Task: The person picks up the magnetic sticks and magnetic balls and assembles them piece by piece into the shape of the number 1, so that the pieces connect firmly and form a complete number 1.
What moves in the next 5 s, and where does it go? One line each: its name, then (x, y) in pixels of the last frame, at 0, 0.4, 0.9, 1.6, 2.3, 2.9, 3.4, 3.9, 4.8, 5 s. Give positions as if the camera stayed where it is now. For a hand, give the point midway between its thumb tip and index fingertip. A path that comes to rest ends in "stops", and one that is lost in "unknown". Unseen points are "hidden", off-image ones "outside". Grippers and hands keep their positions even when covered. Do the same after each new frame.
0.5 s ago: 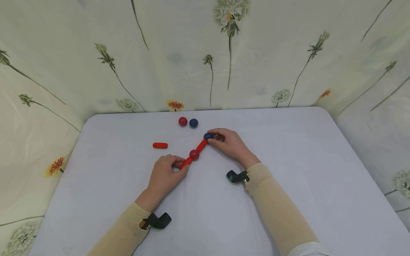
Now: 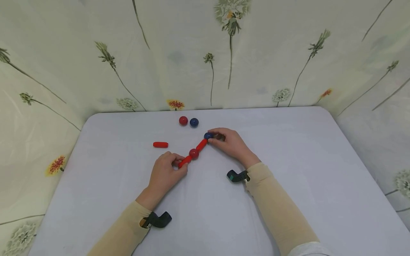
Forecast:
red magnetic ball: (183, 121) (183, 121) (183, 121) (183, 121) (183, 121) (183, 121) (183, 121) (183, 120) (176, 119) (175, 121)
left hand: (194, 161) (194, 160) (196, 160) (192, 155) (184, 128) (189, 122) (193, 120) (194, 121) (188, 122) (187, 121)

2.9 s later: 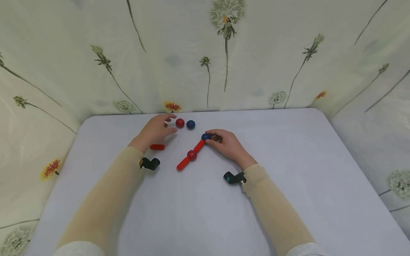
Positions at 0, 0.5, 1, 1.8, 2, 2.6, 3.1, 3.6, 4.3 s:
red magnetic ball: (180, 123) (180, 123) (180, 123) (173, 122) (171, 124) (168, 135) (164, 148) (163, 162) (166, 171)
left hand: (186, 124) (189, 122) (190, 124) (184, 125) (184, 124) (182, 135) (177, 147) (176, 162) (178, 171)

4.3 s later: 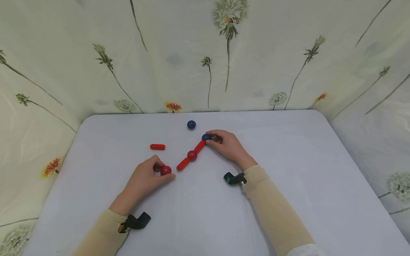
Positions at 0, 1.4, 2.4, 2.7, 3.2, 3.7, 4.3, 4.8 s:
red magnetic ball: (166, 171) (171, 172) (174, 173) (175, 173) (176, 173) (177, 171) stops
left hand: (178, 171) (184, 172) (187, 172) stops

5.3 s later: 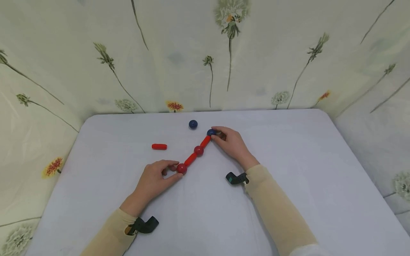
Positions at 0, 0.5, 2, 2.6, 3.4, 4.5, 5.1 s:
red magnetic stick: (160, 146) (160, 146) (160, 146) (160, 149) (159, 150) (161, 162) (162, 170)
left hand: (189, 168) (186, 165) (169, 147) (169, 149) (169, 150) (170, 163) (172, 169)

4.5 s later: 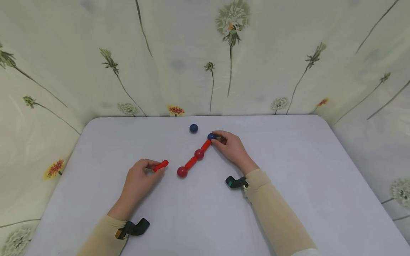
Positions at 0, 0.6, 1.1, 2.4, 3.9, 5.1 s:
red magnetic stick: (161, 165) (163, 172) (166, 178) (171, 180) (173, 179) (175, 176)
left hand: (170, 166) (172, 172) (176, 177) (181, 180) (182, 179) (185, 175)

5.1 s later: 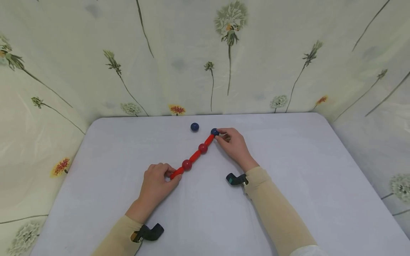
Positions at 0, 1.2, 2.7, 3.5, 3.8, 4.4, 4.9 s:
left hand: (186, 173) (187, 171) (188, 172) (189, 170) (183, 160) (188, 135) (202, 128)
right hand: (224, 134) (213, 144) (212, 147) (213, 145) (215, 144) stops

